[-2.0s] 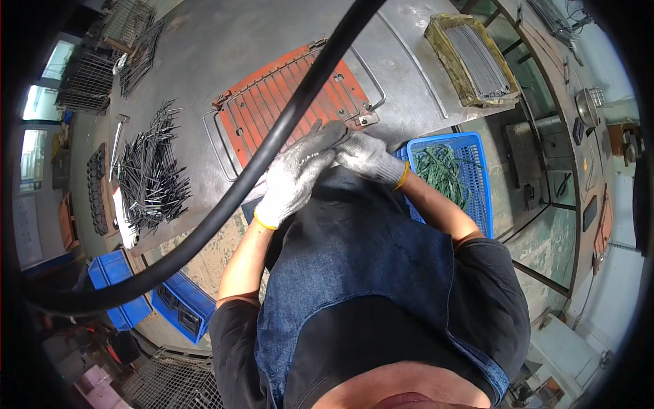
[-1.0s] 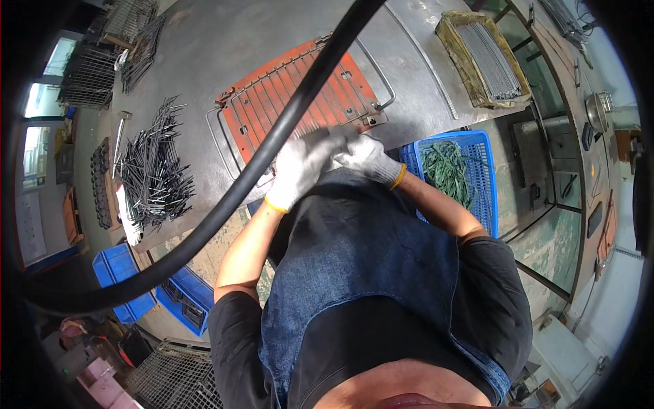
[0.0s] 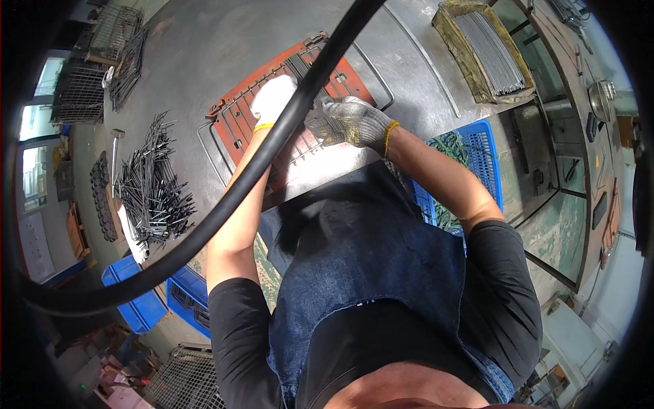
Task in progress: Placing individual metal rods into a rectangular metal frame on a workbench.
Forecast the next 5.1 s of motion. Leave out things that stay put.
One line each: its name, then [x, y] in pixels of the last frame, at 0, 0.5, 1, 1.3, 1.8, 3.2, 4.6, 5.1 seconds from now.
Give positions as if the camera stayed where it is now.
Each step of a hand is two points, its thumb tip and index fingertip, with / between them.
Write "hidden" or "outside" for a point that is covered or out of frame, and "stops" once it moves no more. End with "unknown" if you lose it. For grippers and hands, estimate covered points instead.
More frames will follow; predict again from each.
bundle of metal rods: [313, 110] [329, 110] [308, 100] [299, 103] [295, 108] [303, 112] [295, 108] [295, 108]
left hand: [316, 86]/[297, 90] [337, 82]/[327, 57] [331, 95]/[330, 65] [317, 96]/[315, 64] [300, 99]/[296, 69] [254, 83]/[254, 66] [146, 176]/[147, 175] [139, 168]/[137, 180]
right hand: [326, 105]/[314, 111] [383, 79]/[383, 69] [356, 74]/[363, 64] [363, 77]/[364, 68] [369, 78]/[365, 65] [368, 70]/[360, 54] [499, 60]/[502, 60] [490, 52]/[492, 48]

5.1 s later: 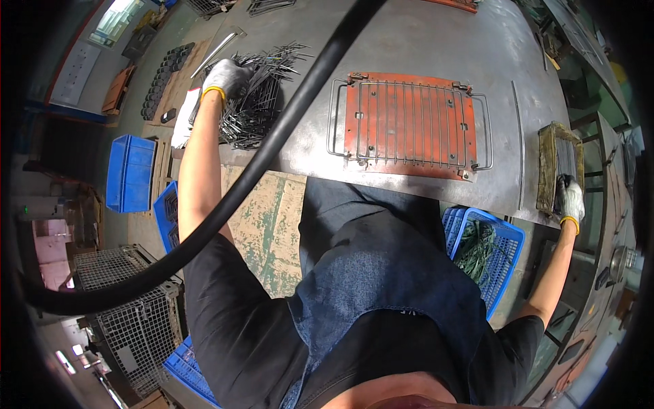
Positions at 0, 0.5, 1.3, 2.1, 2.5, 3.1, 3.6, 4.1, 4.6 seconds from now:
flat metal strip: [239, 74] [405, 115] [466, 145] [459, 129] stops
flat metal strip: hidden hidden hidden hidden hidden [352, 109] [363, 124] [362, 123] hidden
left hand: [248, 69]/[236, 77] [405, 72]/[417, 79] [468, 135]/[460, 119] [467, 127]/[461, 104] [260, 74]/[253, 76] [355, 73]/[361, 83] [384, 114]/[372, 102] [377, 121]/[378, 104] [356, 109]/[348, 95]
right hand: [562, 177]/[565, 175] [443, 182]/[447, 153] [462, 164]/[456, 161] [475, 165]/[479, 151] unknown

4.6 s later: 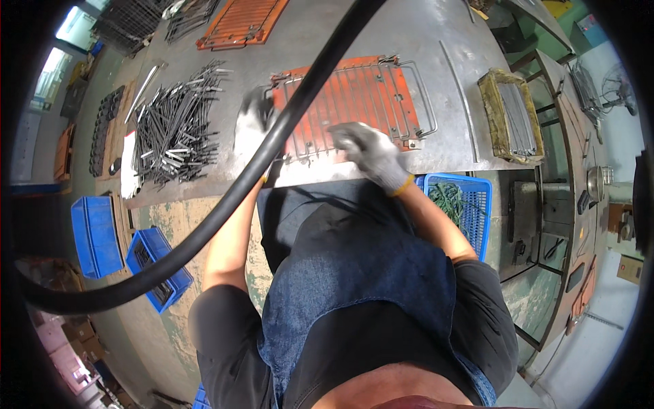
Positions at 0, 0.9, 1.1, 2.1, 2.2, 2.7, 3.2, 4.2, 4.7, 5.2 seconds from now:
orange jig with wire frame: [345, 108] [395, 33] [404, 9] stops
orange jig with wire frame: [243, 20] [243, 20] [243, 20] [297, 33] [289, 47] [301, 177] [251, 342] stops
bundle of metal rods: [345, 108] [396, 28] [405, 3] [405, 3] [405, 3] hidden hidden hidden hidden hidden
left hand: [282, 111]/[272, 100] [375, 55]/[396, 67] [334, 27]/[335, 29] [282, 68]/[294, 66] [286, 85]/[300, 83] [296, 147]/[304, 142] [248, 218]/[261, 209] [252, 225]/[260, 215] stops
right hand: [345, 147]/[340, 131] [438, 142]/[437, 134] [439, 142]/[437, 135] [437, 140]/[436, 132] [436, 137]/[435, 129] [367, 112]/[363, 103] [238, 205]/[228, 203] [241, 247]/[233, 246] stops

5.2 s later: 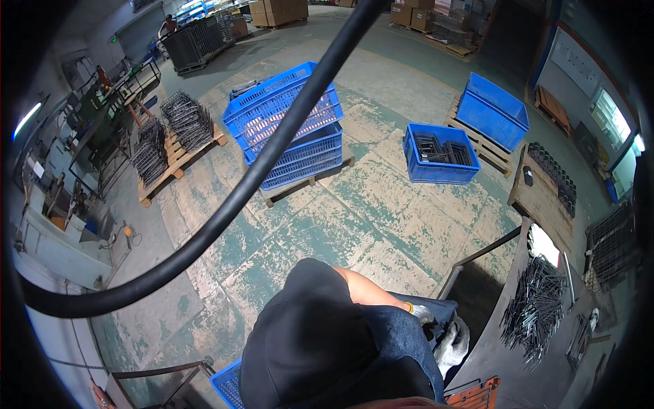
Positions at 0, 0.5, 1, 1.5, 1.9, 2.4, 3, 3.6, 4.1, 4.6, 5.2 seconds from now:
orange jig with wire frame: [473, 399] [473, 399] [473, 399] [473, 399] [473, 399] outside outside outside outside stops
left hand: [446, 324]/[444, 329] [445, 324]/[444, 329] [445, 326]/[445, 332] [438, 331]/[438, 336] [443, 353]/[451, 356] [473, 376]/[467, 376] [471, 382]/[477, 372] [494, 381]/[492, 373] [491, 379]/[495, 369] [491, 375]/[493, 367] [493, 378]/[488, 368]
right hand: [453, 326]/[457, 320] [453, 326]/[455, 319] [453, 326]/[457, 318] [453, 330]/[456, 324] [452, 362]/[456, 357] outside outside outside outside outside outside

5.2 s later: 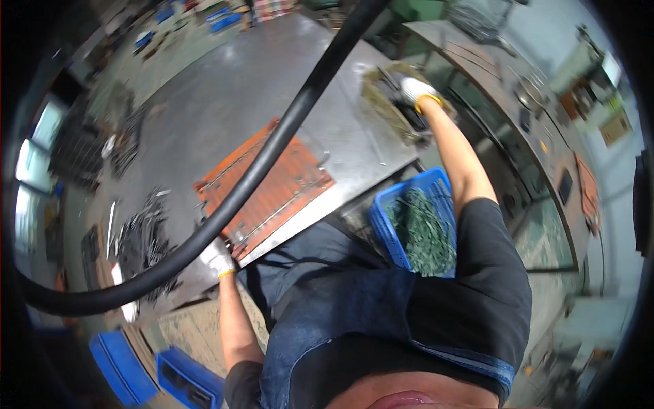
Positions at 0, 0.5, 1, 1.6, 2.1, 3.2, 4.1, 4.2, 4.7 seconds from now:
bundle of metal rods: [403, 100] [416, 96] [422, 86] [424, 86] [416, 86] [322, 175] [279, 182] [280, 184] [285, 199]
left hand: [205, 226]/[209, 231] [210, 221]/[203, 218] [214, 217]/[205, 214] [210, 229]/[200, 226] [219, 231]/[205, 220] [307, 199]/[289, 166] [284, 186]/[278, 167] [286, 188]/[284, 170] [292, 202]/[291, 193]
right hand: [392, 86]/[398, 84] [410, 92]/[417, 91] [422, 83]/[425, 81] [419, 92]/[423, 95] [412, 89]/[419, 92] [319, 191]/[310, 191] [292, 205]/[289, 199] [292, 205]/[289, 201] [299, 218]/[298, 211]

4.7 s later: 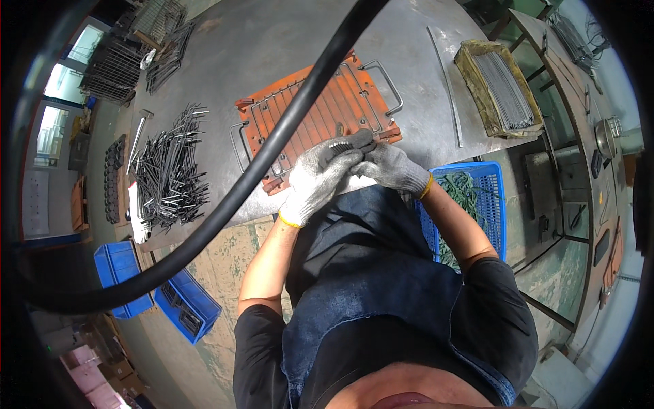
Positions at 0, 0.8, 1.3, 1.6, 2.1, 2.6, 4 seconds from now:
bundle of metal rods: [342, 147] [348, 117] [335, 111] [340, 118] [327, 111] [325, 116] [310, 118]
left hand: [353, 156]/[353, 144] [342, 96]/[354, 100] [347, 92]/[337, 95] [345, 94]/[342, 77] [349, 112]/[350, 87] [340, 114]/[341, 90] [286, 137]/[282, 113]
right hand: [352, 173]/[351, 163] [347, 134]/[336, 138] [344, 130]/[333, 129] [360, 132]/[365, 132] [399, 118]/[399, 101] [396, 112]/[397, 97] [446, 63]/[447, 61]

